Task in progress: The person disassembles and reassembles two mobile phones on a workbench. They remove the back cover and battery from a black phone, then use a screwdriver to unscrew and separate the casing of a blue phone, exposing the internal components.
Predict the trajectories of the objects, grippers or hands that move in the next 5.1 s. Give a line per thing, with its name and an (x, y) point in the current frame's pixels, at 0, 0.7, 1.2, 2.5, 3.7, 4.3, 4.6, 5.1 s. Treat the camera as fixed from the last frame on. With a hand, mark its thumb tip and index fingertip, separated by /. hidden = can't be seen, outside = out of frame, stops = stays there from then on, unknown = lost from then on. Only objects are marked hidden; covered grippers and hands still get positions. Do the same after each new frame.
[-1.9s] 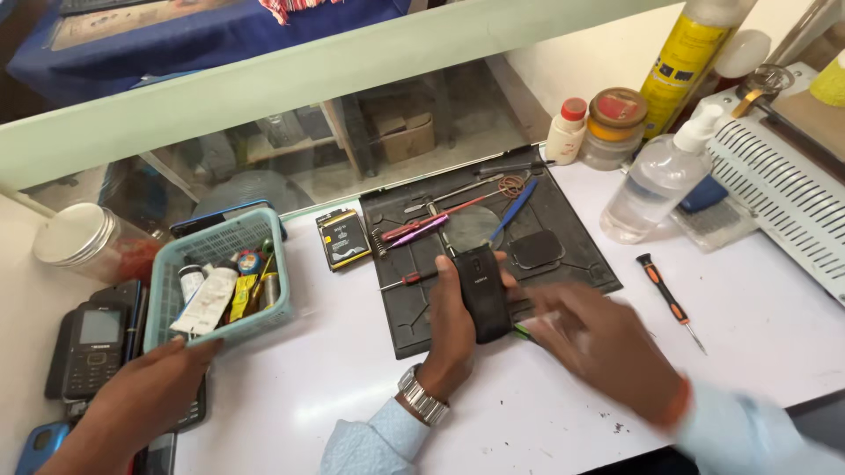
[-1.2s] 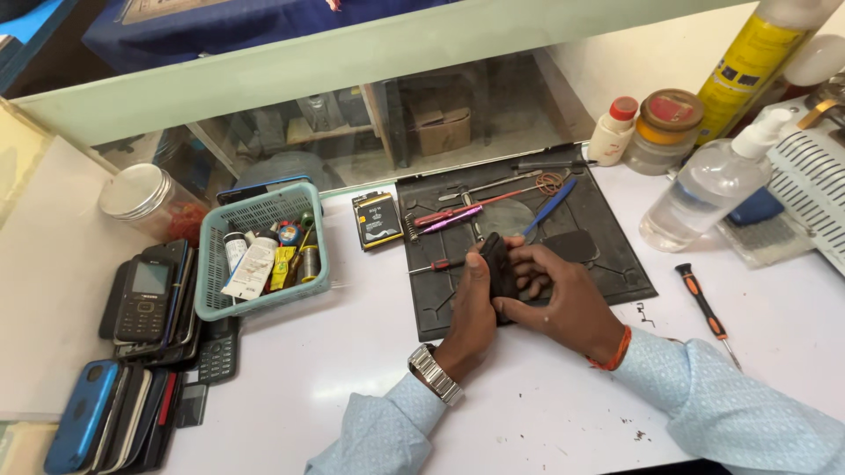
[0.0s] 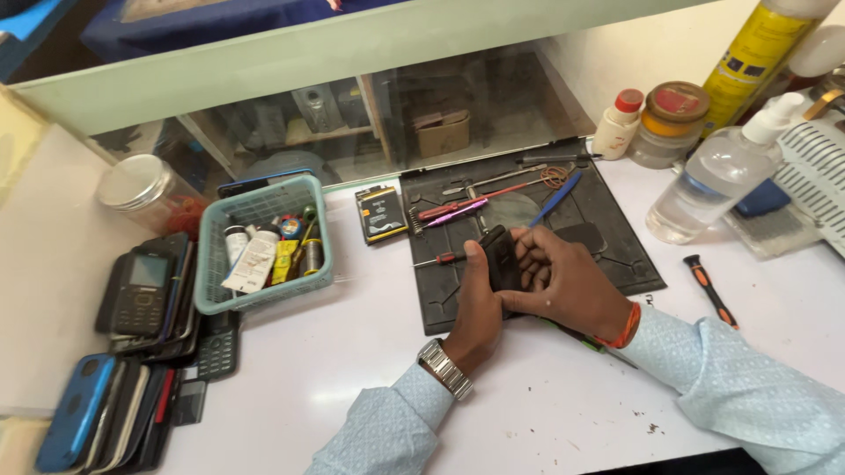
black touchscreen phone: (499, 265) (492, 265) (492, 271) (484, 262) (451, 249) stops
black phone back cover: (503, 264) (514, 264) (525, 256) (535, 251) (567, 217) (588, 210) (579, 228) (578, 231)
left hand: (468, 245)/(521, 237) (460, 239)/(514, 237) (448, 240)/(501, 240) (437, 232)/(501, 228) (398, 222)/(464, 206) stops
right hand: (500, 302)/(511, 243) (499, 295)/(509, 249) (519, 258)/(514, 258) (524, 254)/(514, 241) (558, 216)/(562, 217) (579, 211)/(576, 186) (565, 228)/(573, 208) (562, 237)/(574, 224)

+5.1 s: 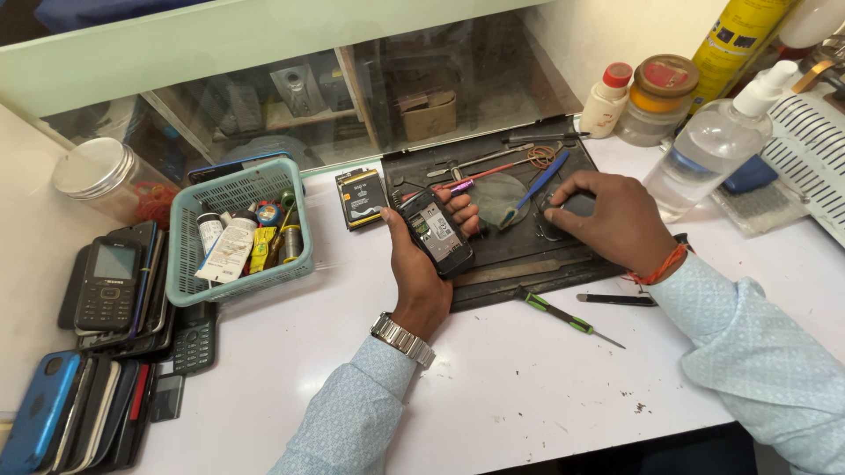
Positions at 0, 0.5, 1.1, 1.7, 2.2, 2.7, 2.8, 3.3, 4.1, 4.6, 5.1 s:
black touchscreen phone: (436, 232) (436, 233) (435, 231) (437, 231) (438, 232) (461, 232) (464, 232) (462, 234) (462, 232) (467, 236) (474, 239)
black phone back cover: (565, 212) (557, 215) (559, 213) (563, 208) (554, 207) (527, 221) (529, 218) (544, 201) (532, 203) (524, 202) (518, 207)
left hand: (382, 211)/(446, 194) (382, 210)/(447, 193) (381, 208)/(445, 191) (385, 207)/(447, 191) (392, 208)/(443, 190) (419, 209)/(472, 191) (421, 207)/(474, 196) (421, 210)/(475, 201) (423, 211)/(475, 200) (430, 207)/(484, 206) (431, 209)/(489, 203)
right hand: (549, 218)/(561, 205) (544, 240)/(548, 207) (548, 232)/(551, 203) (553, 206)/(556, 192) (554, 197)/(556, 173) (537, 212)/(538, 191) (540, 206)/(542, 185) (560, 188)/(539, 170) (555, 194)/(545, 179) (544, 200)/(545, 184) (539, 207)/(539, 189)

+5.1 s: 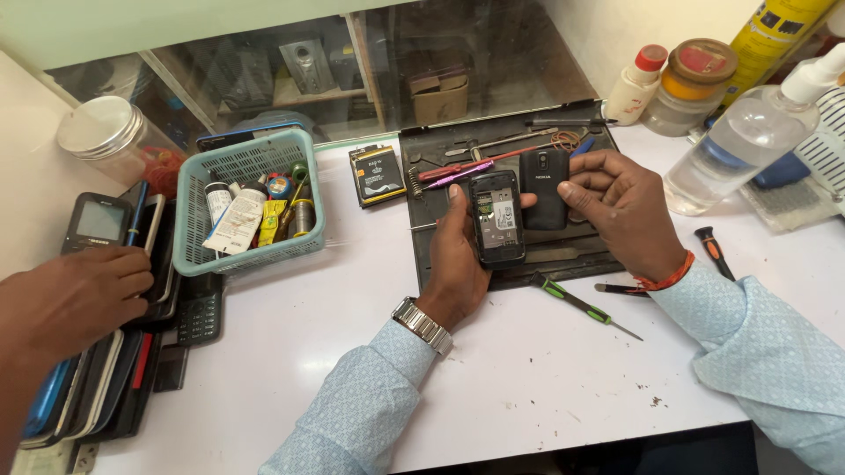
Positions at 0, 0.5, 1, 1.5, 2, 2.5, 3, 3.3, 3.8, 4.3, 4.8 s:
black touchscreen phone: (496, 219) (495, 220) (497, 221) (497, 219) (498, 221) (500, 220) (499, 218) (497, 215) (497, 221) (514, 225) (515, 225)
black phone back cover: (543, 189) (541, 193) (542, 193) (547, 189) (547, 189) (547, 188) (548, 188) (549, 188) (523, 217) (519, 221) (516, 221)
left hand: (453, 186)/(514, 182) (462, 191)/(512, 179) (464, 193)/(511, 180) (462, 194)/(515, 179) (460, 191)/(518, 178) (464, 192)/(516, 181) (467, 192)/(511, 184) (464, 191)/(513, 187) (471, 194)/(516, 191) (483, 197)/(529, 193) (519, 210)/(534, 191)
right hand: (566, 189)/(566, 171) (563, 195)/(565, 175) (562, 193)/(564, 174) (567, 190)/(568, 171) (567, 189)/(568, 170) (566, 189)/(568, 170) (569, 188)/(568, 167) (569, 189)/(567, 167) (549, 208)/(543, 189) (540, 217)/(537, 197) (536, 220)/(533, 197)

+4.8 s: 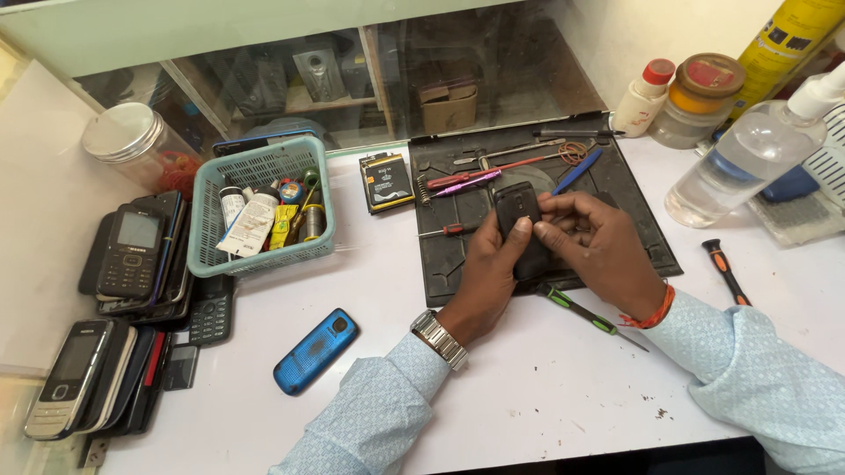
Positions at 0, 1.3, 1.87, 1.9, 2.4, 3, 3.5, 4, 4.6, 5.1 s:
black touchscreen phone: (522, 234) (529, 240) (515, 235) (515, 235) (535, 221) (535, 213) (289, 215) (228, 335) (248, 335) (248, 335)
black phone back cover: (523, 230) (529, 238) (515, 232) (515, 233) (535, 218) (535, 212) (284, 215) hidden hidden hidden
blue phone: (316, 351) (316, 351) (316, 351) (316, 351) (316, 351) (316, 351) (316, 351) (316, 351) (301, 371) (303, 374)
left hand: (526, 218)/(541, 201) (526, 225)/(533, 206) (501, 210)/(523, 193) (499, 210)/(522, 192) (528, 227)/(536, 210) (490, 212)/(503, 212) (535, 255)/(527, 237) (528, 227)/(532, 222) (525, 232)/(531, 227) (531, 236)/(537, 231)
right hand: (542, 229)/(540, 207) (546, 231)/(531, 221) (535, 245)/(518, 224) (535, 248)/(517, 225) (540, 243)/(530, 214) (551, 228)/(543, 199) (294, 222)/(287, 189) (264, 307)/(245, 308) (301, 411)/(268, 372) (305, 410)/(270, 373)

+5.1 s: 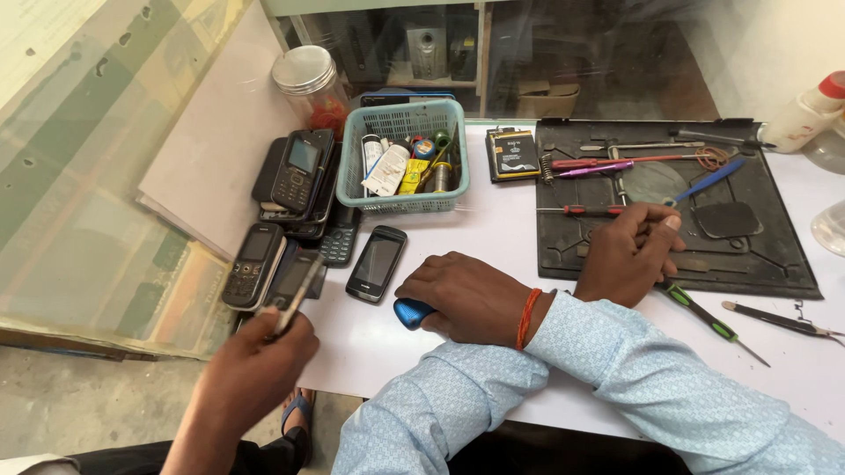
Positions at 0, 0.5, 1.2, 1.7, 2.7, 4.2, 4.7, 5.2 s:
blue phone: (417, 309) (420, 306) (419, 306) (420, 305) (582, 197) (608, 190) (609, 186) (594, 190)
left hand: (673, 223)/(674, 221) (676, 228)/(676, 227) (681, 232)/(680, 229) (414, 307)/(416, 304) (610, 224)/(618, 226) (563, 175)/(569, 148) (574, 172)/(567, 146) (562, 168)/(558, 153)
right hand: (427, 335)/(402, 297) (428, 334)/(409, 290) (429, 333)/(410, 286) (433, 327)/(411, 285) (582, 193)/(583, 160) (616, 205)/(633, 161) (609, 195)/(610, 175) (602, 199)/(599, 189)

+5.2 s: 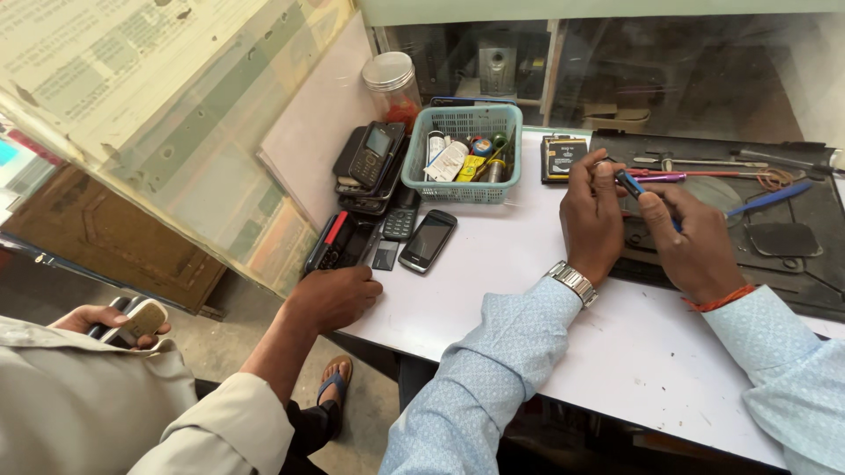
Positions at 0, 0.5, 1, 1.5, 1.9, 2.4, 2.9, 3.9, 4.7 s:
blue phone: (639, 193) (638, 193) (638, 193) (653, 194) (633, 196) (637, 188) (657, 199) (633, 182) (639, 182)
left hand: (606, 165)/(606, 154) (607, 165)/(615, 159) (606, 164)/(614, 158) (623, 165)/(640, 155) (589, 157)/(636, 145) (613, 157)/(634, 157) (655, 174)/(660, 154) (609, 161)/(642, 156) (606, 166)/(639, 164)
right hand: (642, 197)/(643, 191) (642, 199)/(642, 194) (643, 198)/(641, 195) (646, 199)/(655, 182) (648, 192)/(650, 163) (656, 191)/(632, 184) (656, 204)/(643, 194) (691, 201)/(683, 166) (664, 212)/(668, 177)

